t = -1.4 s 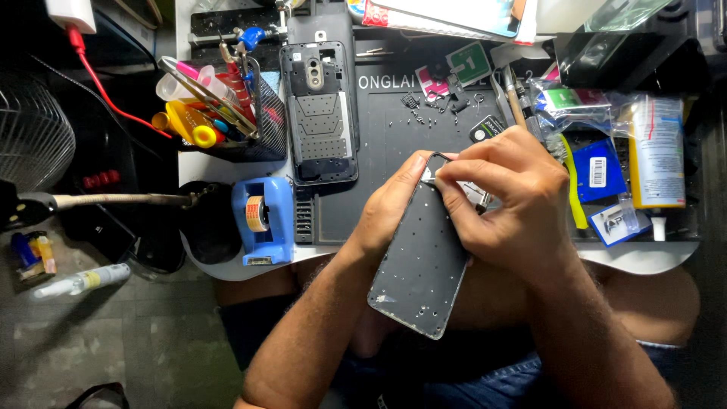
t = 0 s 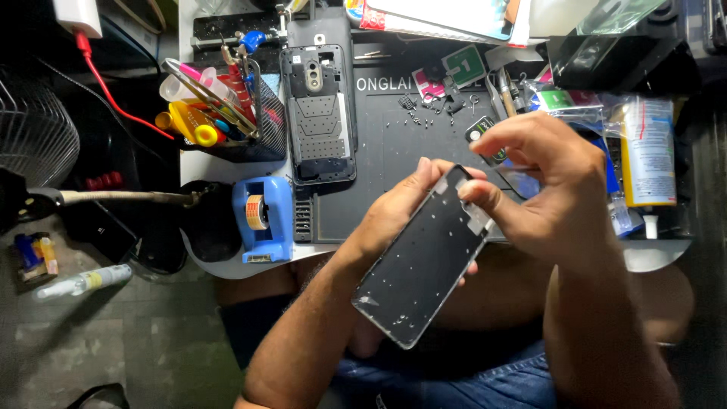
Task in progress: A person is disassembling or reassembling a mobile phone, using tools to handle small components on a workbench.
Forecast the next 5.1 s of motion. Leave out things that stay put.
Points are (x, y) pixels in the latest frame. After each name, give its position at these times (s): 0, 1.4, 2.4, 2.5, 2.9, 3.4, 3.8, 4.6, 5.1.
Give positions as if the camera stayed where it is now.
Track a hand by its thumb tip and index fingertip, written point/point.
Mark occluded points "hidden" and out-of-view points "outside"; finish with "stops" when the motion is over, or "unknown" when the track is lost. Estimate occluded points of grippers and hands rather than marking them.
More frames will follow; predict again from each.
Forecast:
black phone screen frame: (425, 257) (431, 269) (438, 279) (442, 281) (429, 249) (424, 251) (424, 254) stops
thin metal craft knife: (509, 169) (479, 204) (483, 192) (473, 194) (470, 190) (466, 185) (470, 186) (465, 189) (453, 194)
left hand: (429, 157)/(476, 179) (432, 166)/(505, 240) (434, 168)/(516, 248) (434, 168)/(516, 240) (413, 152)/(498, 186) (407, 152)/(484, 182) (415, 154)/(485, 198) (419, 154)/(494, 200) (413, 156)/(482, 218)
right hand: (462, 188)/(479, 150) (443, 213)/(445, 216) (429, 222)/(479, 223) (421, 230)/(478, 222) (506, 164)/(488, 137) (445, 182)/(446, 184) (453, 182)/(449, 187) (446, 190)/(443, 194) (432, 194)/(431, 198)

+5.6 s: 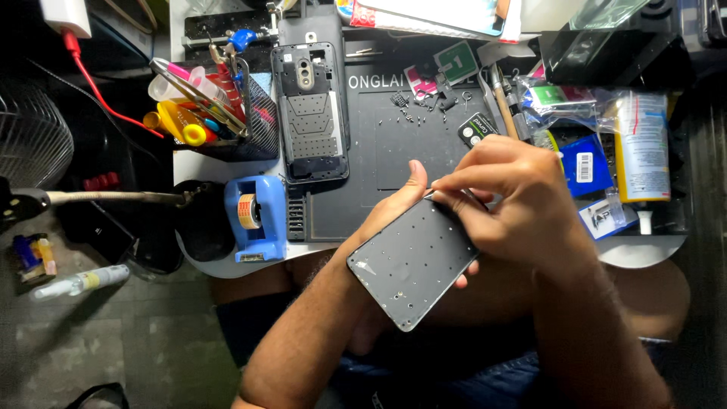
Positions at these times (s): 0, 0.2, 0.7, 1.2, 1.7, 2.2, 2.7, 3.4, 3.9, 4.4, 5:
black phone screen frame: (421, 257) (419, 257) (425, 260) (438, 260) (445, 233) (454, 222) (447, 229) (448, 234) stops
thin metal craft knife: (457, 190) (450, 195) hidden hidden hidden hidden (446, 207) (442, 202) (442, 208) (446, 199) (443, 208)
left hand: (417, 159)/(487, 204) (420, 158)/(479, 212) (444, 171)/(460, 197) (447, 176)/(470, 191) (429, 169)/(493, 185) (444, 171)/(485, 159) (428, 173)/(452, 139) (430, 176)/(455, 141) (435, 178)/(460, 145) stops
right hand: (433, 190)/(437, 191) (425, 193)/(426, 195) (414, 209)/(427, 210) (425, 230)/(433, 233) (499, 180)/(507, 181) (495, 196)/(484, 188) (442, 203)/(440, 200) (442, 196)/(439, 199) (439, 205)/(436, 205) (445, 195)/(443, 197) (439, 203)/(437, 206)

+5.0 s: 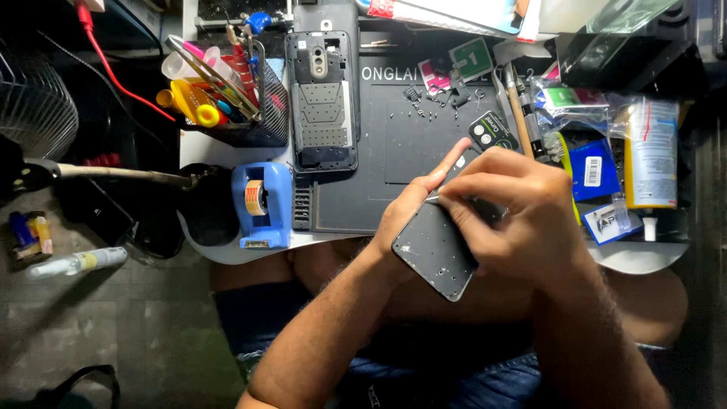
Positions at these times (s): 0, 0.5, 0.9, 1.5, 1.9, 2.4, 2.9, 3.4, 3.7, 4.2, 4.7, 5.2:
black phone screen frame: (448, 229) (448, 231) (450, 233) (451, 233) (458, 213) (457, 221) (459, 221) (459, 225) (449, 233) (451, 217) (451, 204) (472, 227)
thin metal craft knife: (448, 198) (432, 218) (448, 210) (440, 221) (433, 241) (428, 240) (428, 236) (427, 240) (445, 236) hidden hidden hidden
left hand: (442, 172)/(470, 140) (440, 173)/(469, 141) (442, 174)/(469, 142) (443, 174)/(468, 140) (442, 173)/(468, 140) (446, 174)/(473, 142) (443, 172)/(472, 141) (447, 180)/(471, 145) (447, 174)/(476, 144) (440, 164)/(458, 127) (408, 145)/(443, 106) (434, 157)/(479, 129)
right hand: (444, 193)/(442, 196) (433, 216)/(424, 223) (440, 211)/(433, 213) (436, 221)/(430, 224) (420, 243)/(417, 250) (420, 244)/(413, 251) (419, 238)/(415, 238) (415, 241)/(412, 249) (440, 234)/(436, 237) (562, 185)/(568, 185) (557, 206)/(598, 245) (530, 200)/(528, 153)

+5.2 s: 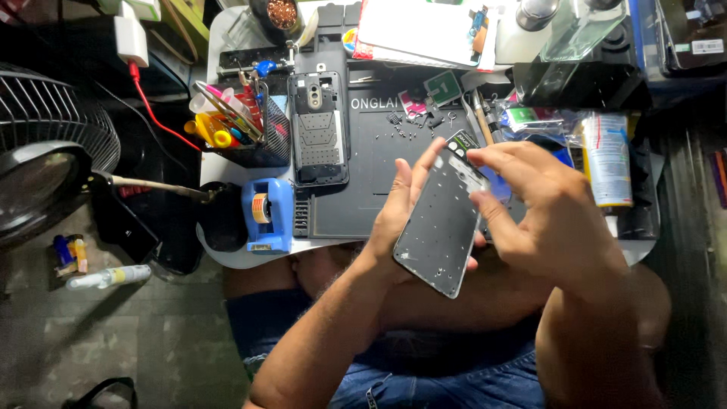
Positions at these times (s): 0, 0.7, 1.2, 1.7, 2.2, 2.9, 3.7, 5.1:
black phone screen frame: (441, 223) (458, 272) (452, 265) (443, 250) (426, 210) (425, 226) (425, 238) (420, 219)
thin metal craft knife: hidden hidden (508, 178) hidden hidden (447, 187) (402, 205) (399, 193)
left hand: (402, 163)/(444, 142) (435, 196)/(497, 256) (445, 199)/(496, 240) (450, 196)/(486, 222) (403, 169)/(410, 131) (407, 161)/(440, 143) (418, 166)/(443, 148) (405, 161)/(426, 141)
right hand: (476, 192)/(471, 155) (425, 220)/(428, 229) (421, 208)/(426, 219) (446, 190)/(450, 204) (507, 176)/(502, 118) (389, 198)/(408, 186) (375, 207)/(395, 208) (399, 185)/(399, 190)

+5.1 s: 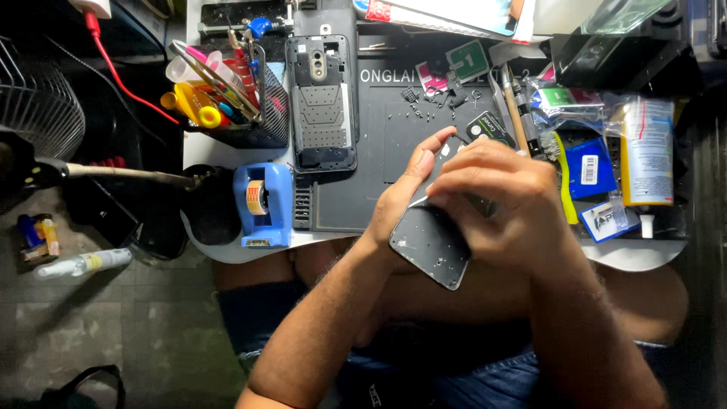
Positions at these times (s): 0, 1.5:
right hand: (431, 189)/(432, 195) (429, 202)/(420, 208)

